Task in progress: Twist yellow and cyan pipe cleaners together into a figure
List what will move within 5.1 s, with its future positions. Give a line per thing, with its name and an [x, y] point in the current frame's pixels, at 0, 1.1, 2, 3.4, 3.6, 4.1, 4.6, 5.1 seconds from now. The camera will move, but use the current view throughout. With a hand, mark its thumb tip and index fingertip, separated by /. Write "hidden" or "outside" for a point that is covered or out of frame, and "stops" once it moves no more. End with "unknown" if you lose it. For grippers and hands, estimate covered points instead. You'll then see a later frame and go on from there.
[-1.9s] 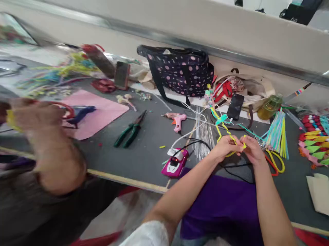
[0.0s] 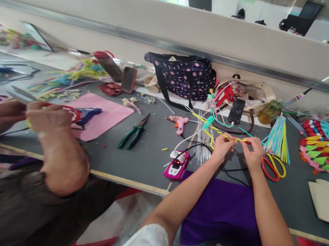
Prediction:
yellow and cyan pipe cleaner figure: [215, 130] [215, 129] [218, 128] [228, 133] [227, 131] [218, 130] [215, 132] [214, 131]
left hand: [238, 142]/[233, 140] [239, 143]/[235, 142] [241, 145]/[236, 144] [246, 155]/[240, 151] [246, 153]/[239, 150] [242, 145]/[235, 144] [240, 142]/[233, 142] [238, 141]/[231, 141]
right hand: [243, 141]/[243, 141] [243, 144]/[240, 143] [242, 142]/[245, 139] [245, 146]/[244, 148] [243, 144]/[242, 148] [244, 141]/[246, 145] stops

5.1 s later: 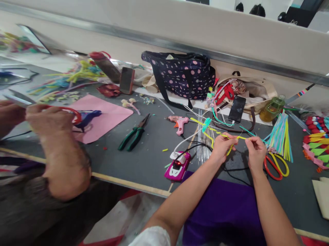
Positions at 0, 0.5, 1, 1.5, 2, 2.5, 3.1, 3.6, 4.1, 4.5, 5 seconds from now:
yellow and cyan pipe cleaner figure: [214, 131] [214, 131] [216, 131] [215, 130] [218, 129] [221, 130] [221, 127] [222, 129] [229, 132] [220, 130] [215, 133]
left hand: [240, 140]/[232, 140] [239, 141]/[232, 140] [241, 142]/[233, 141] [239, 141]/[232, 140] [243, 145]/[235, 142] [244, 146]/[236, 144] [246, 148]/[239, 146] [244, 148]/[238, 145] [248, 157]/[241, 153] [246, 148]/[238, 147] [242, 142]/[234, 143]
right hand: [247, 140]/[247, 143] [247, 140]/[246, 140] [244, 141]/[243, 142] [245, 141]/[246, 138] [245, 141]/[244, 140] [243, 145]/[244, 144] [244, 146]/[245, 146] [248, 142]/[246, 142] [249, 146]/[248, 151] [246, 141]/[247, 144] [247, 139]/[248, 144]

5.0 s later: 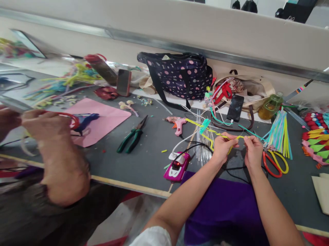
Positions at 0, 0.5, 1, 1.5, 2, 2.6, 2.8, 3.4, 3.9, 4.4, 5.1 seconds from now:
yellow and cyan pipe cleaner figure: [213, 132] [215, 131] [218, 131] [216, 128] [222, 130] [217, 128] [217, 128] [218, 128] [221, 130] [216, 128] [222, 130]
left hand: [240, 140]/[233, 141] [241, 143]/[236, 143] [241, 145]/[234, 141] [242, 145]/[236, 143] [242, 148]/[236, 144] [242, 145]/[236, 144] [242, 144]/[235, 143] [240, 144]/[236, 144] [241, 147]/[234, 143] [243, 146]/[236, 144] [242, 149]/[236, 145]
right hand: [245, 137]/[247, 143] [243, 141]/[242, 145] [243, 140]/[243, 139] [241, 139]/[242, 142] [244, 144]/[242, 144] [242, 140]/[241, 142] [243, 140]/[242, 138] [243, 140]/[242, 143] [243, 143]/[244, 143] [243, 142]/[244, 142] [248, 147]/[247, 143]

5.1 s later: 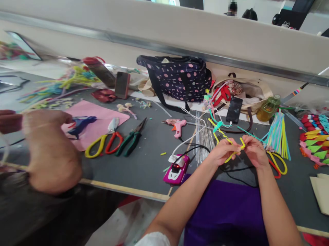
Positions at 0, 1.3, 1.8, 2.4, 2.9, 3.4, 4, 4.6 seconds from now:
yellow and cyan pipe cleaner figure: [222, 133] [214, 130] [220, 136] [220, 131] [215, 131] [217, 133] [220, 130] [215, 130]
left hand: [242, 151]/[235, 146] [240, 144]/[235, 145] [237, 146]/[237, 147] [242, 149]/[235, 146] [243, 146]/[237, 147] [239, 146]/[237, 147] [242, 151]/[235, 147] [240, 146]/[236, 147]
right hand: [248, 148]/[246, 144] [242, 142]/[241, 141] [242, 141]/[243, 146] [244, 145]/[244, 145] [243, 142]/[243, 143] [242, 141]/[243, 141] [245, 147]/[243, 145] [242, 143]/[242, 142]

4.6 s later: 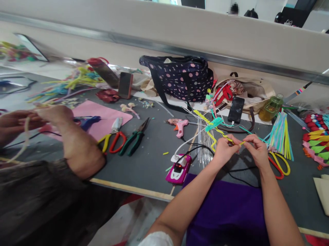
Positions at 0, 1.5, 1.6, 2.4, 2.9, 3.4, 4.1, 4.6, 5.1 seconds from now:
yellow and cyan pipe cleaner figure: [217, 130] [225, 132] [224, 132] [225, 132] [219, 131] [218, 130] [220, 129] [222, 131] [224, 132]
left hand: [243, 146]/[238, 147] [244, 152]/[238, 147] [244, 152]/[238, 147] [244, 153]/[238, 148] [245, 148]/[240, 148] [242, 146]/[239, 146] [244, 148]/[238, 147] [240, 146]/[239, 148] [243, 150]/[236, 146]
right hand: [244, 143]/[244, 142] [246, 148]/[247, 148] [246, 148]/[247, 148] [246, 150]/[247, 149] [246, 145]/[248, 145] [244, 143]/[246, 140] [245, 143]/[244, 143] [244, 143]/[244, 145] [247, 146]/[246, 145]

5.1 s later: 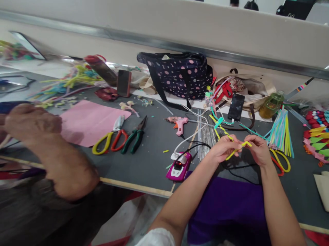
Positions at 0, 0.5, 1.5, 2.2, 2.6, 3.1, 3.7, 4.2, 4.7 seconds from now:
yellow and cyan pipe cleaner figure: [224, 129] [222, 128] [229, 141] [219, 127] [221, 128] [223, 130] [226, 131] [218, 131] [224, 130]

